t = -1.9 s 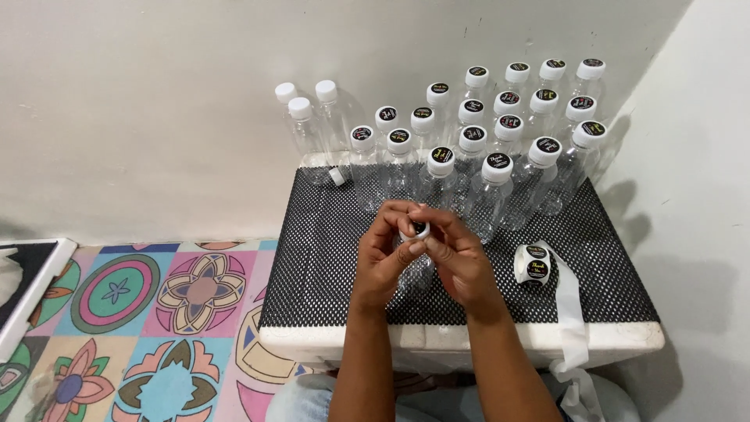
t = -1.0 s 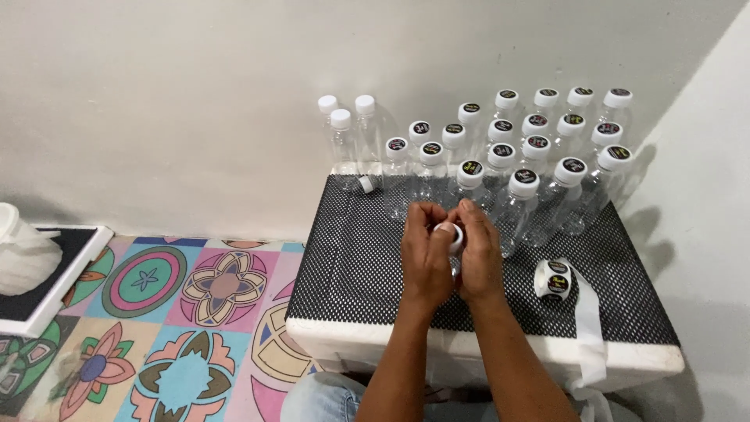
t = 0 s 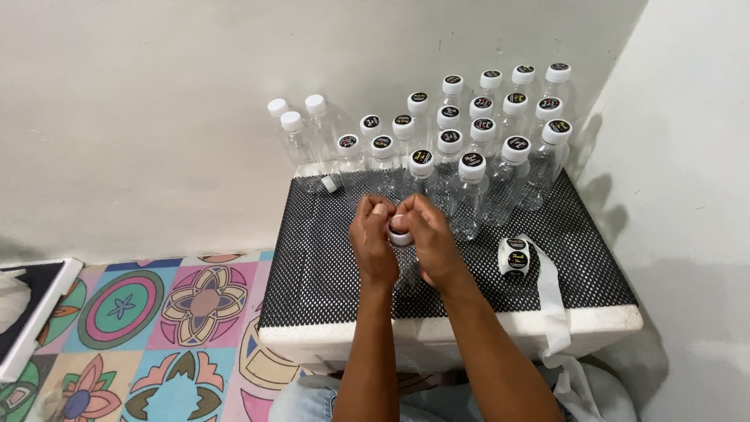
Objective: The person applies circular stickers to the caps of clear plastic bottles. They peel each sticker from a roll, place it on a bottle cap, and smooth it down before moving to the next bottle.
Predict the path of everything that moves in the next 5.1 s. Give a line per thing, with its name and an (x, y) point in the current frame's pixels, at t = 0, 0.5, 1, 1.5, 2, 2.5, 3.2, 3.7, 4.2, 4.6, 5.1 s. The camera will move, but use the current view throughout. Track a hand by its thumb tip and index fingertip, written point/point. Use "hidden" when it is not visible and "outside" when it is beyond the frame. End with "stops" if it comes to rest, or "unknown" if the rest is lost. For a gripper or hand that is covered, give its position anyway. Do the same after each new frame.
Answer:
left hand: (385, 209)/(395, 213) (383, 211)/(395, 211) (383, 212)/(397, 208) (397, 209)/(398, 214) (404, 218)/(400, 222) (393, 205)/(394, 215) (391, 200)/(394, 208) (393, 216)/(392, 206) (399, 214)/(394, 205) (375, 207)/(396, 211) (381, 213)/(390, 208)
right hand: (395, 217)/(397, 219) (392, 218)/(400, 219) (400, 198)/(398, 218) (395, 209)/(404, 216) (389, 218)/(400, 212) (389, 219)/(396, 213) (392, 215)/(397, 212) (424, 188)/(383, 218) (403, 201)/(394, 228) (401, 208)/(392, 227) (382, 213)/(384, 230)

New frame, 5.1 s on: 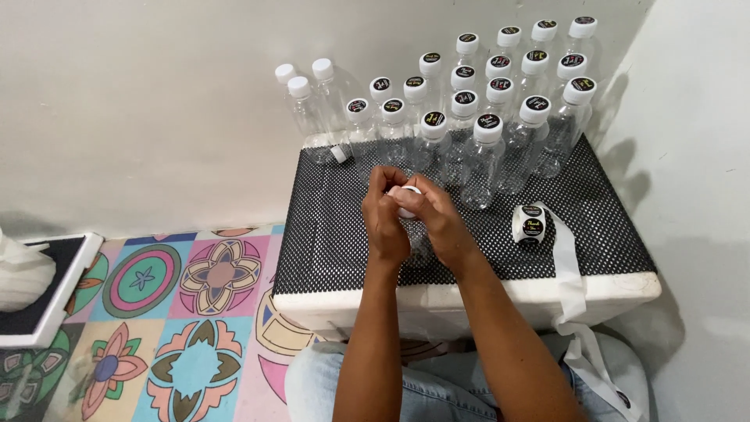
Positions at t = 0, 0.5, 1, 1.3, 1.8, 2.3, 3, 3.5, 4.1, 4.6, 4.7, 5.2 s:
left hand: (395, 189)/(404, 183) (373, 194)/(411, 186) (396, 193)/(417, 178) (419, 198)/(419, 179) (406, 193)/(414, 175) (389, 187)/(420, 173) (411, 200)/(424, 177) (427, 196)/(421, 177) (416, 193)/(421, 179) (375, 200)/(420, 182) (410, 195)/(419, 180) (410, 197)/(428, 181)
right hand: (396, 189)/(398, 206) (435, 171)/(403, 204) (446, 171)/(403, 206) (410, 188)/(403, 207) (414, 191)/(405, 207) (407, 195)/(402, 207) (415, 185)/(410, 216) (440, 174)/(405, 209) (421, 189)/(413, 211) (418, 190)/(400, 203) (419, 189)/(406, 209) (436, 180)/(408, 207)

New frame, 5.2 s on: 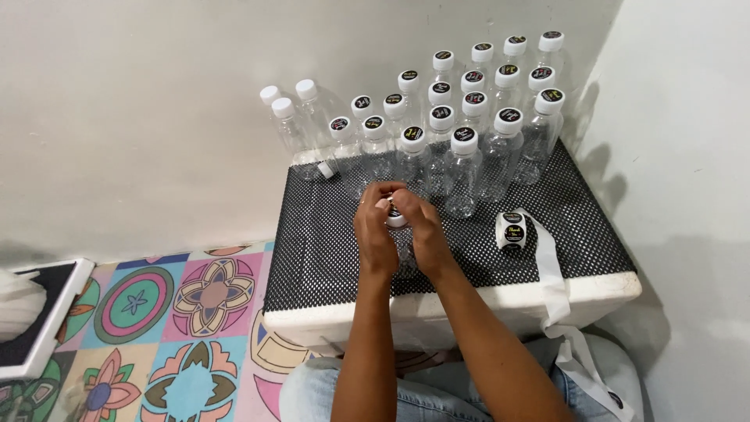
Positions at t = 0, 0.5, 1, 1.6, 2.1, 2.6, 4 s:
left hand: (386, 202)/(404, 186) (395, 205)/(405, 187) (392, 203)/(400, 185) (386, 205)/(400, 185) (391, 207)/(405, 188) (394, 213)/(400, 197) (321, 133)/(305, 109)
right hand: (411, 185)/(387, 213) (400, 195)/(388, 218) (391, 196)/(383, 216) (393, 197)/(381, 216) (400, 198)/(397, 221) (405, 212)/(396, 225) (411, 205)/(386, 210)

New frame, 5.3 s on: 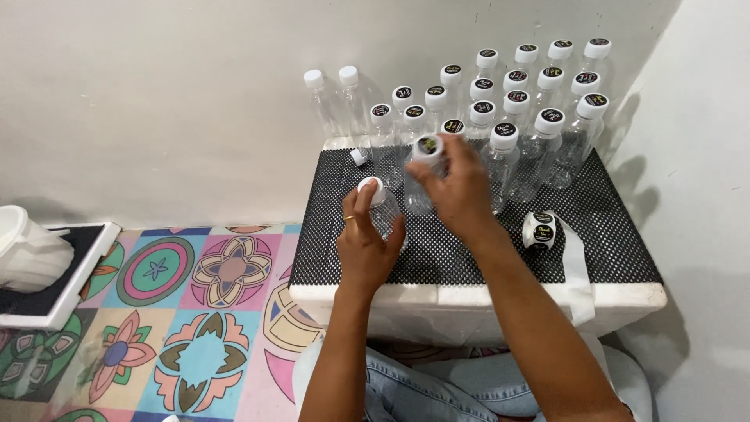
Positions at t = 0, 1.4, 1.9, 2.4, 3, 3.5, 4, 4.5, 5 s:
clear plastic bottle with white cap: (422, 176) (433, 188) stops
clear plastic bottle with white cap: (382, 218) (421, 236) (448, 238) stops
sticker roll with long white backing strip: (575, 267) (551, 324) (613, 317) (591, 288) (559, 316) (562, 327) (567, 339) (570, 333) (575, 333)
left hand: (400, 217)/(373, 184) (444, 251)/(397, 204) (454, 305)/(431, 261) (580, 384)/(560, 326) (562, 331)/(577, 321) (547, 324)/(586, 327) (557, 336)/(592, 335) (570, 316)/(585, 315) (572, 315)/(611, 320)
right hand: (407, 167)/(431, 146) (557, 394)/(552, 374) (630, 356)/(595, 327) (592, 310)/(585, 277) (535, 348)/(526, 342) (543, 359)/(535, 361) (550, 373)/(533, 347) (565, 365)/(537, 348) (579, 361)/(555, 355)

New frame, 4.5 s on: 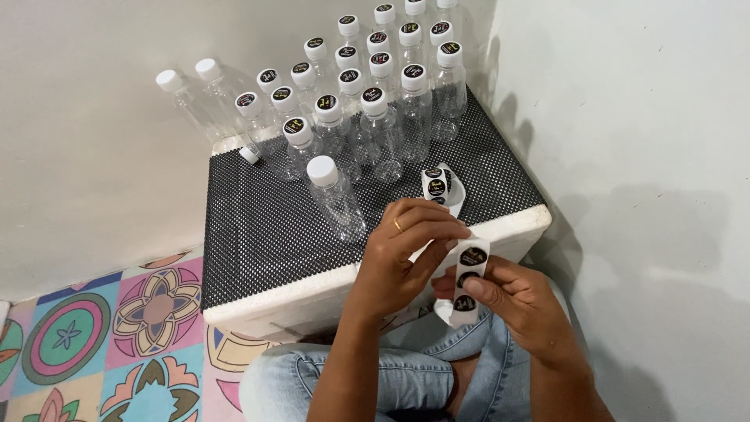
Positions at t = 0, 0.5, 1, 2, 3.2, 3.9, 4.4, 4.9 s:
left hand: (455, 238)/(465, 233) (457, 236)/(484, 230) (471, 250)/(486, 241) (484, 277)/(489, 257) (479, 282)/(464, 256) (475, 269)/(477, 260) (476, 266)/(476, 264) (466, 268)/(465, 267)
right hand: (468, 283)/(447, 276) (477, 275)/(460, 277) (480, 266)/(475, 279) (484, 277)/(481, 291) (490, 266)/(490, 257) (488, 270)/(487, 259) (485, 264)/(482, 257) (478, 271)/(478, 259)

